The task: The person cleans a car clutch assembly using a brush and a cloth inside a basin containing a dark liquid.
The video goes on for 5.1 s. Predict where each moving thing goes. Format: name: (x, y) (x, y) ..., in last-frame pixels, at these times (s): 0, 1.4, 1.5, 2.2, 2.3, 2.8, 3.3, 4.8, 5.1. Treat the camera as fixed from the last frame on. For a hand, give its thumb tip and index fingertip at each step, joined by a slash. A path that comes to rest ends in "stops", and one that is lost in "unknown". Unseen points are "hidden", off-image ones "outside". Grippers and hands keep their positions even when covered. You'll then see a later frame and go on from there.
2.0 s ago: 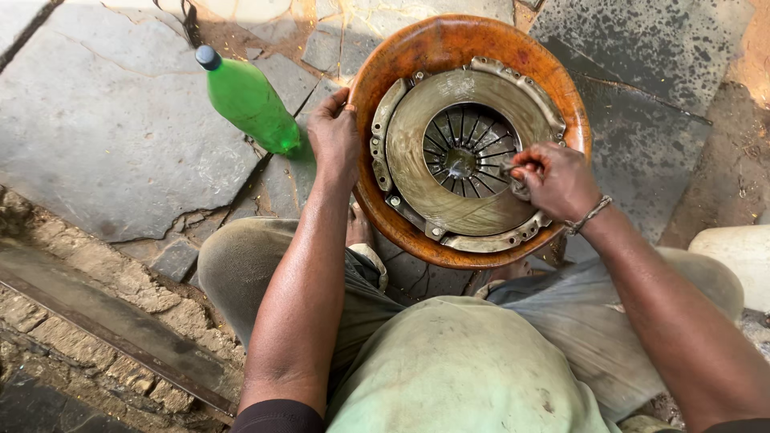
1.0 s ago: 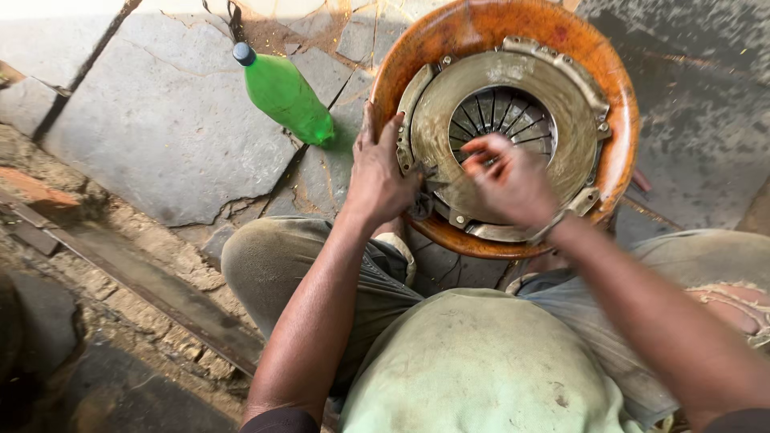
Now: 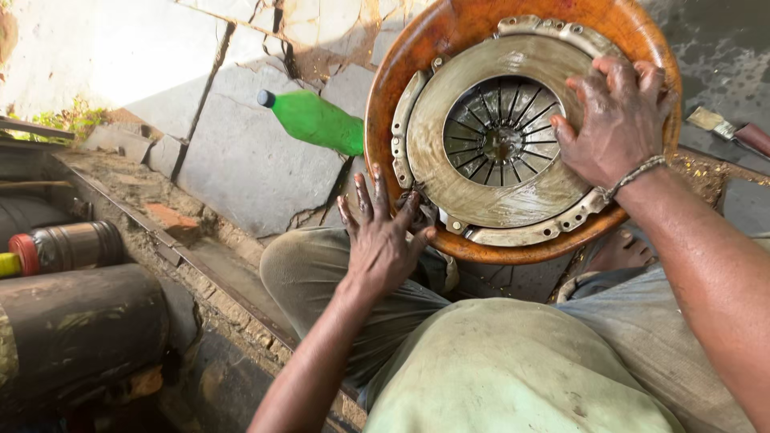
metal clutch pressure plate: (503, 132) (493, 141) (493, 140) (501, 133) (500, 132) (501, 135) (491, 135) (464, 135) (453, 136)
small grey cloth: (420, 209) (420, 209) (420, 209) (420, 209) (420, 209) (421, 211) (462, 186) (582, 100) (585, 114)
left hand: (434, 229)/(416, 187) (439, 236)/(413, 190) (438, 242)/(412, 189) (446, 236)/(414, 182) (436, 234)/(409, 191) (429, 229)/(419, 220) (475, 211)/(472, 178) (478, 263)/(468, 179) (481, 262)/(470, 170)
right hand: (555, 129)/(576, 93) (544, 139)/(562, 105) (546, 137)/(563, 103) (552, 134)/(567, 94) (555, 134)/(570, 93) (551, 133)/(564, 92) (477, 184)/(463, 159) (624, 91)/(644, 45) (586, 155)/(591, 119)

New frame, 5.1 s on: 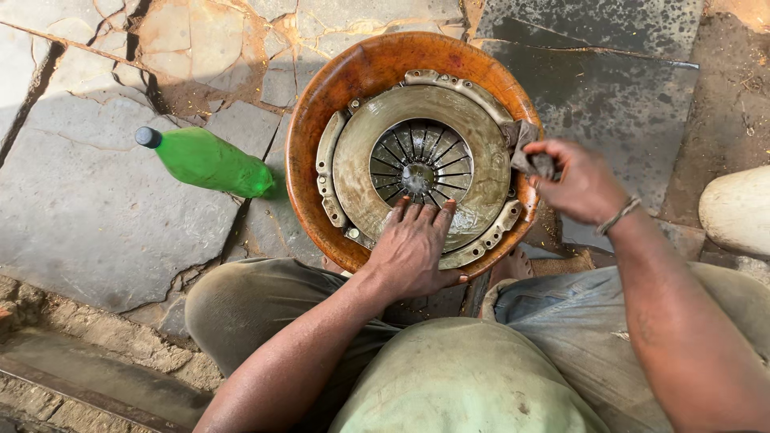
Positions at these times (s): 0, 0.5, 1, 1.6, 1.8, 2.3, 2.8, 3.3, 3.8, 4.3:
metal clutch pressure plate: (420, 166) (423, 171) (429, 174) (429, 170) (428, 170) (435, 164) (456, 164) (445, 172) (442, 170) (441, 184)
orange plastic basin: (415, 159) (415, 159) (410, 182) (418, 169) (416, 169) (416, 169) (422, 178) (428, 171) (441, 162) (446, 178)
small grey cloth: (527, 150) (525, 157) (533, 164) (529, 160) (529, 159) (555, 164) (557, 163) (539, 162) (541, 153) (540, 160)
left hand: (464, 279)/(445, 196) (472, 283)/(441, 211) (477, 279)/(452, 218) (477, 278)/(448, 218) (469, 274)/(448, 219) (478, 268)/(457, 204) (500, 262)/(475, 190) (490, 274)/(468, 209) (481, 276)/(460, 216) (478, 279)/(464, 213)
right hand: (532, 182)/(530, 155) (508, 246)/(509, 205) (516, 247)/(551, 194) (513, 252)/(517, 182) (510, 246)/(524, 180) (515, 219)/(574, 189) (519, 215)/(563, 164) (548, 194)/(548, 184) (523, 237)/(531, 192) (516, 254)/(465, 202)

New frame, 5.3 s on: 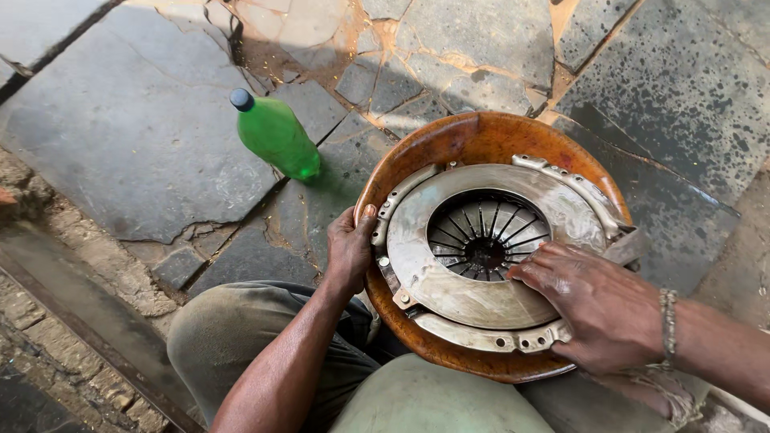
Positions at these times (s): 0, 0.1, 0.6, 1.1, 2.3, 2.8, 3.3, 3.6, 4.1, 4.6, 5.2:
metal clutch pressure plate: (491, 250) (494, 255) (511, 285) (501, 233) hidden hidden (577, 171) (566, 176) (569, 201) (594, 207) (588, 210)
orange plastic basin: (493, 247) (496, 250) (494, 243) (493, 215) (493, 239) (511, 224) (512, 225) (487, 233) (494, 251) stops
small grey cloth: (624, 248) (634, 252) hidden hidden hidden hidden hidden hidden hidden (697, 241) (670, 268)
left hand: (373, 207)/(380, 209) (375, 208)/(382, 210) (386, 208)/(390, 210) (388, 217)/(390, 216) (396, 214)/(382, 196) (426, 196)/(420, 176) (410, 192)/(400, 172) (393, 194)/(374, 170) (502, 212)/(459, 118) (532, 209)/(507, 150) (507, 151)/(490, 145)
right hand: (555, 339)/(520, 265) (561, 343)/(525, 269) (562, 357)/(553, 288) (568, 273)/(544, 228) unknown

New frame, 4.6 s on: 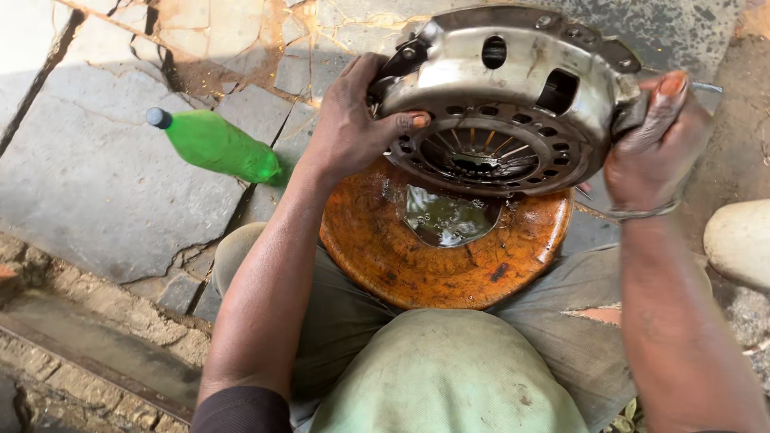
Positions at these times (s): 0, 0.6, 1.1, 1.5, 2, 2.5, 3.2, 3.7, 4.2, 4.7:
metal clutch pressure plate: (499, 106) (510, 114) (510, 116) (483, 146) (472, 152) (477, 128) (469, 92) (463, 94) (458, 95) (449, 113)
small grey cloth: (630, 112) (628, 147) (608, 144) (593, 141) (575, 138) hidden hidden hidden (576, 90) (468, 209)
left hand: (431, 125)/(396, 76) (398, 78)/(396, 81) (371, 82)/(384, 100) (370, 99)/(383, 122) (373, 113)/(374, 127) (397, 111)/(370, 100) (405, 112)/(365, 88) (396, 33)/(370, 54) (387, 11)/(366, 55) (380, 19)/(357, 59)
right hand: (677, 86)/(640, 116) (636, 130)/(611, 106) (644, 119)/(610, 104) (598, 135)/(583, 131) (574, 146)/(561, 144) (598, 118)/(576, 118) (590, 75)/(558, 69) (572, 82)/(560, 94) (578, 94)/(567, 105) (460, 219)/(489, 191)

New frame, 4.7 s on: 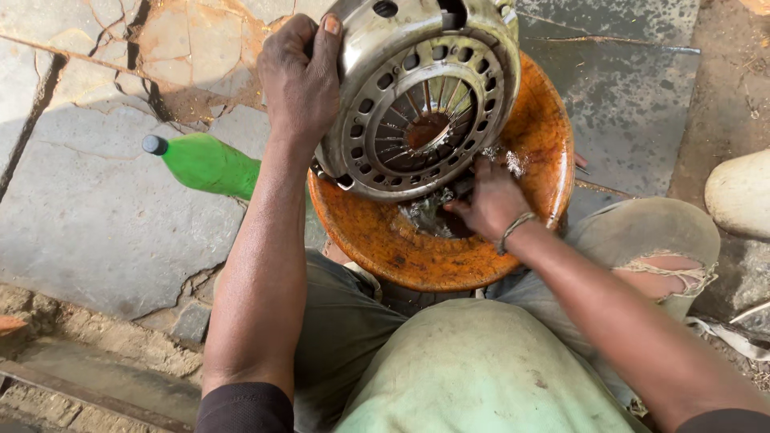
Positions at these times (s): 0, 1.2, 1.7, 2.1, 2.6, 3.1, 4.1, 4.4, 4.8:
metal clutch pressure plate: (417, 99) (431, 106) (433, 103) (430, 109) (426, 100) (422, 89) (427, 83) (410, 95) (410, 101)
small grey cloth: (462, 192) (468, 186) (436, 86) (395, 97) (478, 66) (496, 63) (426, 199) (490, 64) (340, 54)
left hand: (331, 18)/(317, 61) (345, 28)/(337, 66) (353, 27)/(344, 67) (352, 30)/(340, 65) (347, 27)/(336, 66) (342, 26)/(334, 68) (340, 20)/(329, 60) (335, 35)/(332, 70) (307, 25)/(334, 63)
right hand: (455, 204)/(480, 171) (468, 223)/(446, 204) (450, 108)/(436, 79) (428, 95)/(409, 75) (468, 71)/(458, 59) (479, 58)/(480, 49) (459, 206)/(437, 196) (492, 80)/(480, 65) (380, 20)/(351, 30)

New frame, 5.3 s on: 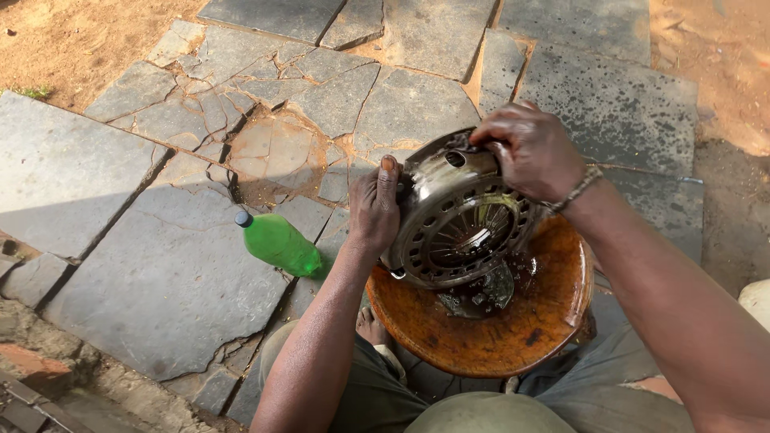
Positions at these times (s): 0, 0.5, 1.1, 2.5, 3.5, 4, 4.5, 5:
small grey cloth: (481, 144) (501, 138) (511, 140) (518, 160) (538, 161) (525, 152) (543, 183) (534, 187)
right hand: (476, 146)/(451, 146) (501, 150)/(493, 146) (531, 149)/(510, 138) (533, 161)/(523, 151) (543, 174)/(542, 167) (546, 166)/(536, 163) (546, 170)/(535, 165) (537, 204)/(534, 193)

